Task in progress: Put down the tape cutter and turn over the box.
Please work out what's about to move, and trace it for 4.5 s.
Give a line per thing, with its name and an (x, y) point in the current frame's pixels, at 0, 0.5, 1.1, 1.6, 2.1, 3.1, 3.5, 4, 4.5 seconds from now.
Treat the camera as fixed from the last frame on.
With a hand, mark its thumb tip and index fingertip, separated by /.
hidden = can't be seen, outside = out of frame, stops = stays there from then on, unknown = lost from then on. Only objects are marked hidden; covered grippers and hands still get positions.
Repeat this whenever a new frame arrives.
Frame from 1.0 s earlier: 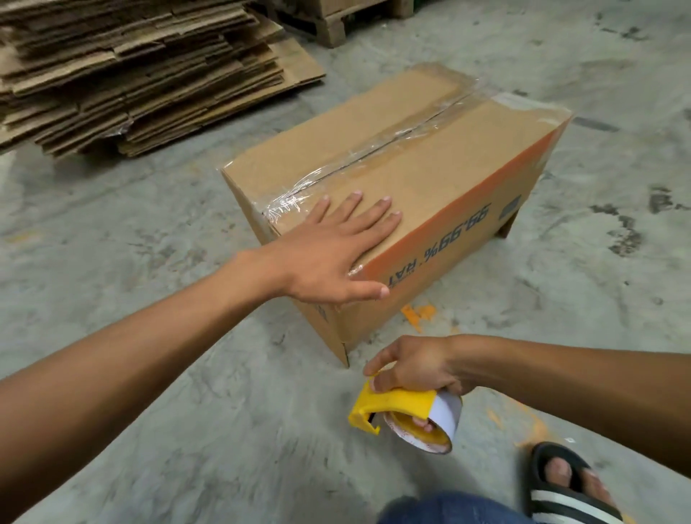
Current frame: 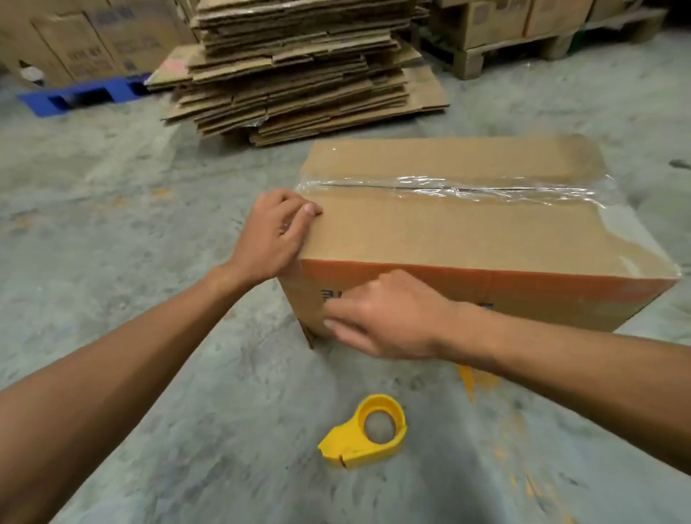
cardboard box with orange stripe: (475, 238) (443, 249) (349, 154) (342, 236) (343, 254) (341, 249) (320, 193) (316, 227) (322, 229)
left hand: (309, 205)/(321, 207) (328, 182)/(309, 166) (209, 147)/(162, 100) (221, 242)/(185, 226) (207, 223)/(180, 216) (227, 222)/(192, 206) (221, 247)/(157, 205) (249, 297)/(174, 263) (247, 298)/(241, 312)
right hand: (330, 326)/(328, 319) (571, 162)/(597, 157) (471, 106)/(517, 58) (460, 173)/(483, 137) (451, 178)/(457, 166) (435, 171)/(452, 154) (416, 190)/(459, 136) (413, 259)/(445, 192) (398, 275)/(402, 253)

